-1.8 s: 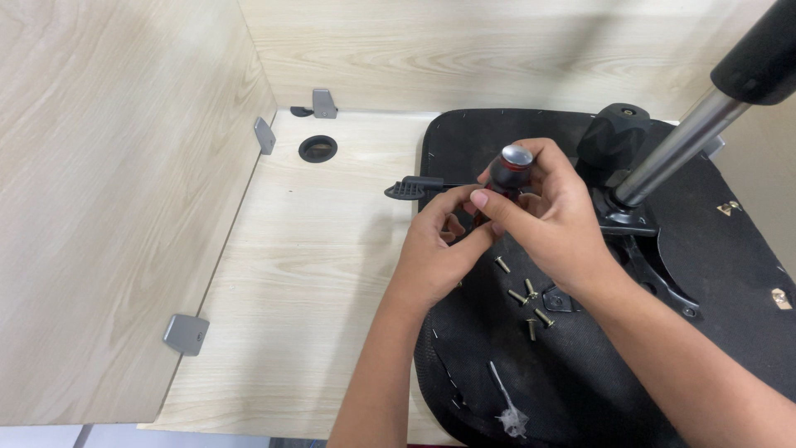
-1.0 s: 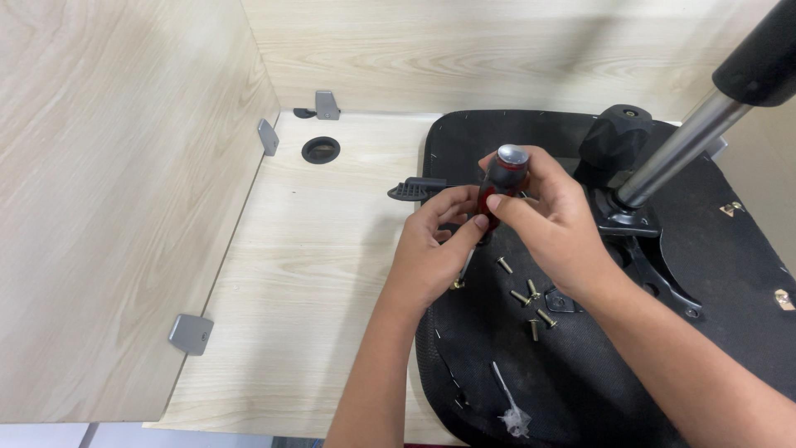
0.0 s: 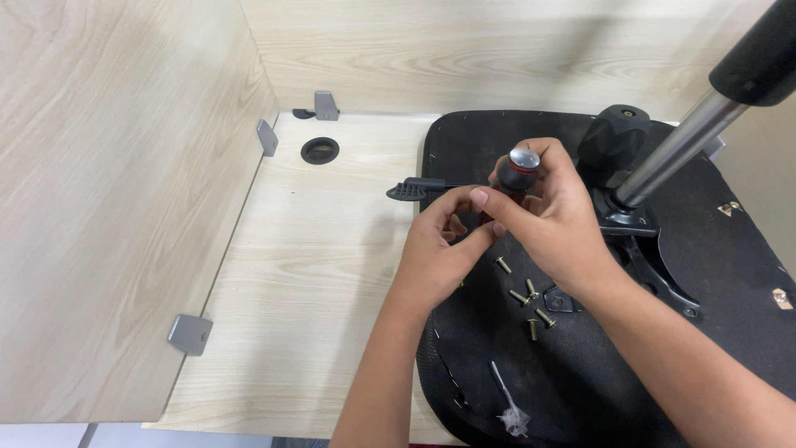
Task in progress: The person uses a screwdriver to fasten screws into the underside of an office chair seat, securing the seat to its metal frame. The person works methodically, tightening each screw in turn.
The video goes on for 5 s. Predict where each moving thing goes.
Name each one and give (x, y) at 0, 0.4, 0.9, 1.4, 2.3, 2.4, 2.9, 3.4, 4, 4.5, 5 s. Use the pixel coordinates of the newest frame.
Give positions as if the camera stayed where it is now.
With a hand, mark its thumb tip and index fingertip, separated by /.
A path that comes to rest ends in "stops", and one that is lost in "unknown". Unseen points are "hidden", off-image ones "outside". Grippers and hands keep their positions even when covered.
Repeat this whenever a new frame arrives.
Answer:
red and black screwdriver: (502, 193) (493, 189) (482, 192) (491, 193) (483, 199) (481, 199) (482, 199) (483, 199) (479, 199) (480, 194) (492, 193)
left hand: (502, 228)/(491, 202) (493, 217)/(483, 191) (482, 209)/(484, 184) (496, 225)/(481, 194) (490, 212)/(483, 182) (491, 217)/(477, 186) (476, 208)/(475, 176) (480, 212)/(476, 180) (486, 219)/(486, 193) (486, 219)/(482, 186) (492, 228)/(482, 196)
right hand: (479, 193)/(504, 168) (481, 202)/(483, 156) (487, 196)/(482, 168) (474, 203)/(481, 165) (489, 191)/(493, 152) (485, 193)/(484, 161) (493, 189)/(496, 152) (487, 192)/(492, 153) (487, 193)/(487, 154) (479, 199)/(485, 154) (482, 198)/(493, 159)

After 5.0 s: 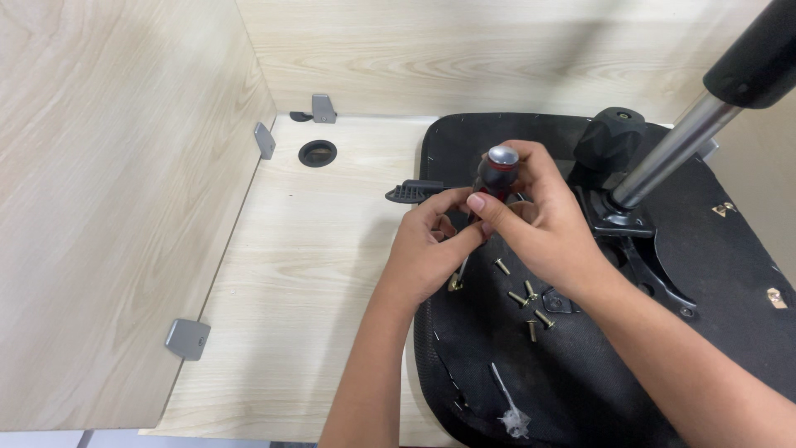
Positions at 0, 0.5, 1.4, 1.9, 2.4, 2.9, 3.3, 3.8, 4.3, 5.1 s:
left hand: (488, 229)/(478, 198) (495, 227)/(485, 200) (487, 218)/(467, 191) (488, 224)/(476, 190) (485, 230)/(477, 197) (490, 230)/(478, 199) (486, 221)/(474, 190) (481, 221)/(477, 192) (486, 210)/(479, 183) (483, 220)/(474, 200)

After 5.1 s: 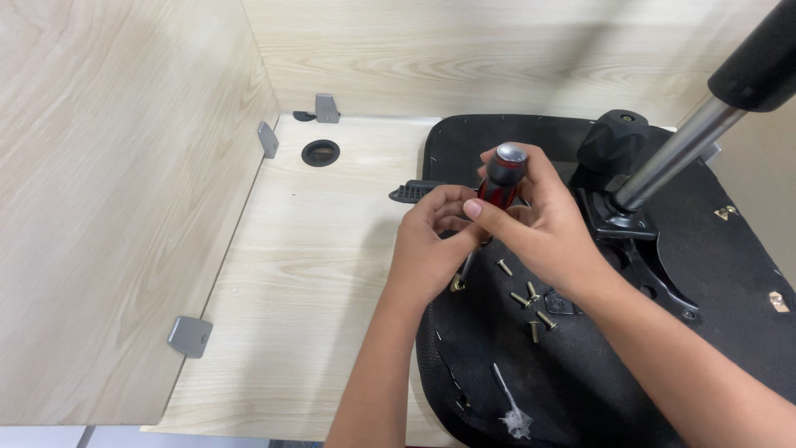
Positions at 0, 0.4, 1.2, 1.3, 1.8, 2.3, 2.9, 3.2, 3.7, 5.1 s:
red and black screwdriver: (493, 198) (491, 195) (495, 197) (490, 197) (491, 196) (485, 195) (510, 193) (515, 193) stops
left hand: (488, 221)/(478, 201) (489, 221)/(483, 192) (491, 227)/(481, 203) (494, 230)/(484, 203) (491, 226)/(483, 200) (483, 222)/(471, 195) (458, 295)/(452, 277) (458, 294)/(452, 288) (459, 292)/(452, 290) (461, 289)/(454, 280)
right hand: (476, 208)/(488, 163) (488, 196)/(493, 152) (479, 201)/(485, 172) (482, 203)/(494, 162) (480, 203)/(477, 169) (475, 206)/(478, 168) (526, 180)/(516, 137) (532, 178)/(524, 137) stops

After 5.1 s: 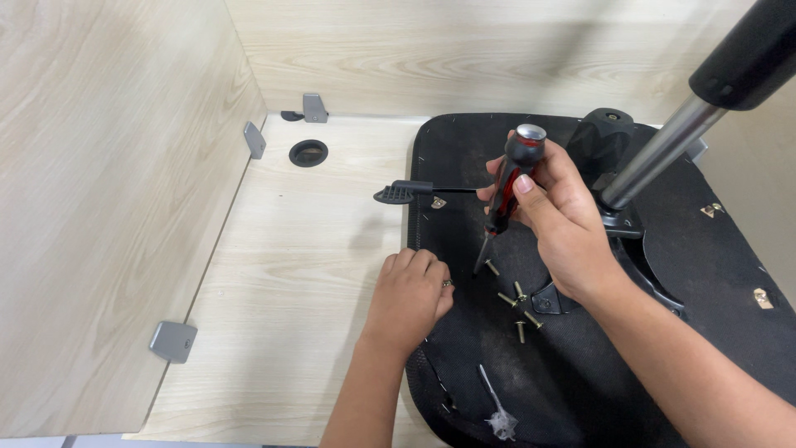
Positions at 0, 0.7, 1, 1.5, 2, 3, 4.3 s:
red and black screwdriver: (505, 194) (510, 192) (523, 180) (540, 178) (534, 146) (484, 137) (471, 126)
brass screw: (446, 285) (477, 289) (489, 290) (512, 293) stops
left hand: (450, 289)/(443, 280) (455, 285)/(447, 279) (478, 289)/(479, 280) (512, 300)/(511, 290) (431, 263)/(434, 261) (442, 258)/(434, 210) (443, 262)/(432, 213)
right hand: (521, 179)/(510, 139) (527, 175)/(517, 134) (540, 164)/(534, 125) (552, 167)/(554, 120) (553, 130)/(574, 81) (493, 123)/(514, 85) (473, 118)/(484, 62)

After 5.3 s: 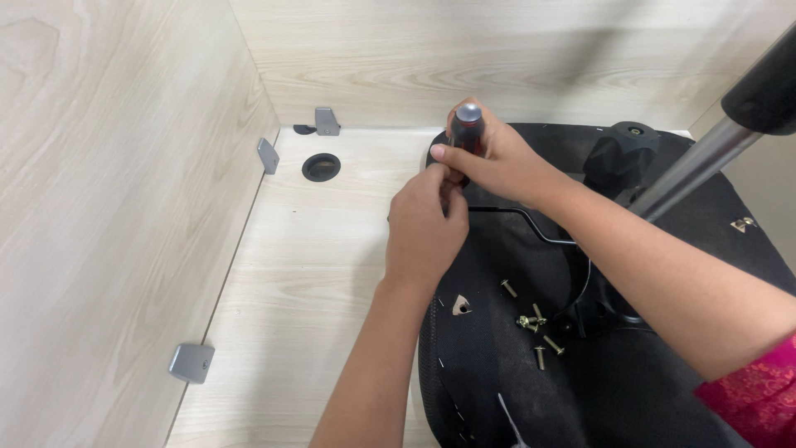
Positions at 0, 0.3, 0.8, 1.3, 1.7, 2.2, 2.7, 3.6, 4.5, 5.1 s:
left hand: (456, 190)/(457, 181) (473, 169)/(456, 127) (463, 162)/(458, 138) (461, 160)/(458, 137) (462, 165)/(462, 139) (469, 172)/(456, 148) (463, 153)/(462, 142) (466, 159)/(458, 143) (464, 157)/(452, 140) (458, 145)/(461, 141)
right hand: (438, 154)/(453, 142) (455, 153)/(458, 130) (452, 140)/(470, 110) (458, 143)/(449, 119) (455, 132)/(465, 100) (451, 136)/(466, 102) (446, 130)/(458, 97) (451, 131)/(451, 80) (444, 128)/(446, 92) (460, 122)/(462, 89)

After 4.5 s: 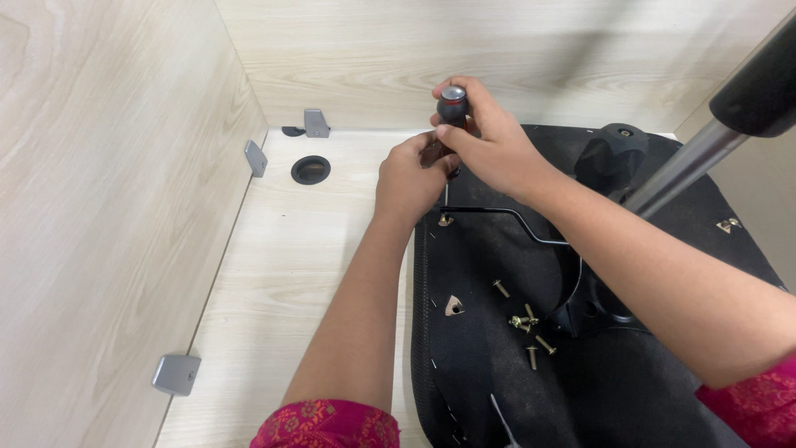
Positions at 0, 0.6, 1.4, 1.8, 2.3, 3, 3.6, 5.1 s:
right hand: (434, 131)/(436, 95) (450, 126)/(452, 93) (441, 130)/(443, 84) (432, 136)/(437, 87) (435, 135)/(444, 89) (443, 134)/(452, 94) (434, 135)/(455, 91) (438, 129)/(452, 81)

